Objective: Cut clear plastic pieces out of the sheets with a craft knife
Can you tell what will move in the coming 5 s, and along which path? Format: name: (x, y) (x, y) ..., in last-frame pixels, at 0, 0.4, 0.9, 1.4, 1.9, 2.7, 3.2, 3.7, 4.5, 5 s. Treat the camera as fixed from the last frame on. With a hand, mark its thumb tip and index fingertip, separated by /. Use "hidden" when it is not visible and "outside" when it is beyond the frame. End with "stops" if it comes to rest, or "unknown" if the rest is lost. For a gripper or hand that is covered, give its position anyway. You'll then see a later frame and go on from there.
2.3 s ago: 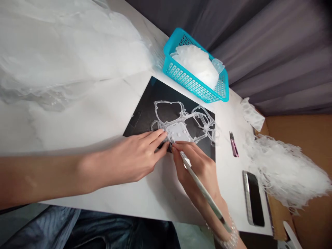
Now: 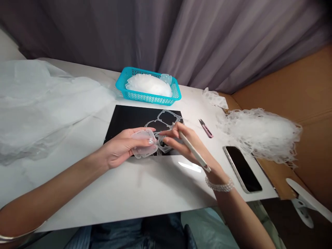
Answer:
white craft knife: (193, 151) (185, 152) (174, 155) (197, 151) (193, 155) (187, 154) (192, 151) (194, 149) (207, 146) (206, 145)
clear plastic cutout piece: (144, 142) (144, 141) (145, 139) (144, 137) (142, 135) (145, 136) (145, 139) (148, 142) (145, 139) (145, 140)
left hand: (155, 140)/(155, 130) (158, 145)/(156, 133) (160, 147)/(158, 135) (153, 132)/(151, 129) (151, 129)/(149, 126) (150, 133)/(152, 128) (149, 135)/(153, 129) (152, 134)/(157, 131) (130, 117)/(152, 122) (132, 117)/(152, 122)
right hand: (165, 136)/(178, 138) (161, 142)/(174, 139) (165, 141)/(169, 145) (167, 128)/(182, 137) (159, 134)/(177, 139) (159, 134)/(178, 138) (161, 134)/(179, 138) (163, 133)/(180, 137) (180, 123)/(190, 134) (180, 123)/(188, 133)

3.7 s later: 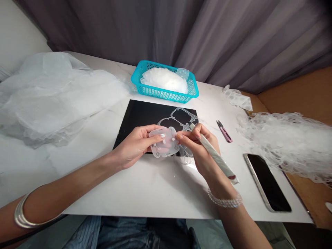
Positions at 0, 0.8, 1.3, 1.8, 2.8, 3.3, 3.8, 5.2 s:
white craft knife: (215, 155) (233, 154) (231, 153) (248, 148) (202, 132) outside (282, 137) hidden
clear plastic cutout piece: (164, 142) (160, 138) (159, 138) (142, 35) hidden hidden hidden hidden
cut-out plastic sheet skeleton: (177, 124) (177, 124) (177, 124) (177, 124) (184, 135) outside hidden hidden
left hand: (167, 133)/(172, 130) (145, 113)/(167, 119) (147, 113)/(167, 120) (151, 44)/(155, 21) (190, 126)/(194, 118) unknown
right hand: (180, 134)/(198, 139) (201, 123)/(210, 137) (200, 123)/(208, 136) (238, 116)/(227, 129) (184, 125)/(194, 129) outside (282, 134)/(283, 131) unknown

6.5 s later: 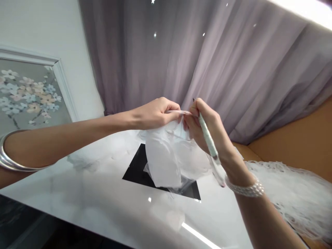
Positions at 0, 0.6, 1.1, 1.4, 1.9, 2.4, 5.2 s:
white craft knife: (209, 140) (314, 149) (331, 170) (252, 149) (170, 165) (160, 170) (137, 152)
clear molded plastic sheet: (171, 152) (185, 151) (161, 146) (147, 186) (157, 185) (149, 186) (159, 169)
left hand: (183, 115)/(175, 125) (112, 60)/(117, 78) unknown
right hand: (186, 116)/(198, 121) (266, 125)/(287, 136) (289, 142)/(304, 152) (212, 147)/(220, 150) (166, 157)/(165, 156) (152, 170)/(155, 165) (140, 146)/(140, 145)

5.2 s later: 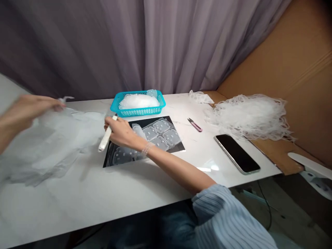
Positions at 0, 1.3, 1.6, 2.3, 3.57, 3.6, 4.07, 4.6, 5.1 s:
white craft knife: (106, 136) (159, 133) (162, 133) (167, 126) (158, 137) (160, 136) (155, 142) (224, 110) (184, 103)
clear molded plastic sheet: (143, 142) (129, 148) (136, 147) (130, 156) (128, 158) (128, 158) (128, 158) (126, 152) (119, 136)
clear plastic cutout piece: hidden (158, 127) (157, 126) (157, 126) (157, 126) (157, 126) (157, 126) (206, 113) (169, 114)
right hand: (107, 128)/(107, 128) (159, 127)/(160, 126) (160, 123)/(160, 124) (154, 123)/(152, 126) (152, 130)/(147, 129) (152, 130)/(148, 129) (153, 132)/(147, 128) (209, 103)/(205, 106) (176, 101)/(170, 100)

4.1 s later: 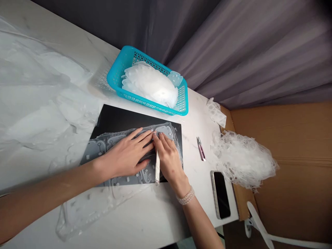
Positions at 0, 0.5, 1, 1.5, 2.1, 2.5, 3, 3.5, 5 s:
white craft knife: (157, 163) (250, 169) (233, 155) (251, 162) (237, 165) (213, 135) (219, 138) (203, 181) (166, 195)
clear molded plastic sheet: (114, 173) (115, 171) (119, 182) (119, 182) (119, 182) (119, 182) (116, 175) (122, 176) (120, 166)
clear plastic cutout piece: (164, 133) (222, 146) (192, 137) (164, 129) (153, 134) (163, 114) hidden hidden hidden
left hand: (150, 158)/(155, 144) (151, 158)/(158, 141) (159, 144)/(172, 136) (157, 128)/(168, 120) (140, 112)/(165, 121) (139, 115)/(154, 123) (147, 147)/(155, 147) (166, 129)/(174, 123) (151, 173)/(163, 163)
right hand: (159, 146)/(152, 133) (238, 146)/(230, 144) (220, 140)/(213, 132) (215, 120)/(214, 136) (188, 132)/(207, 147) (179, 109)/(196, 118) (217, 120)/(201, 118) (188, 162)/(185, 158) (166, 168)/(159, 155)

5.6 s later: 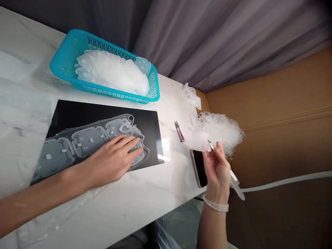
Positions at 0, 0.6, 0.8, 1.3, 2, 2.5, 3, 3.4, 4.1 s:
white craft knife: (225, 164) (196, 165) (181, 187) (195, 176) (157, 119) (155, 156) (162, 150) (187, 156) (146, 176)
clear molded plastic sheet: (80, 158) (77, 161) (77, 161) (77, 161) (71, 160) (79, 165) (94, 160) (97, 154) (97, 151)
clear plastic cutout piece: (199, 141) (160, 146) (140, 150) (145, 156) hidden hidden hidden hidden hidden
left hand: (133, 156)/(143, 151) (140, 143)/(147, 140) (130, 130)/(149, 138) (127, 128)/(152, 140) (121, 167)/(133, 151) (122, 145)/(134, 131) (144, 119)/(156, 112) (146, 124)/(158, 123) (122, 171)/(128, 155)
right hand: (214, 147)/(218, 143) (185, 148)/(182, 141) (180, 162)/(155, 154) (172, 149)/(178, 163) (145, 102)/(155, 110) (148, 139)/(152, 146) (157, 138)/(161, 142) (184, 138)/(177, 133) (133, 159)/(124, 153)

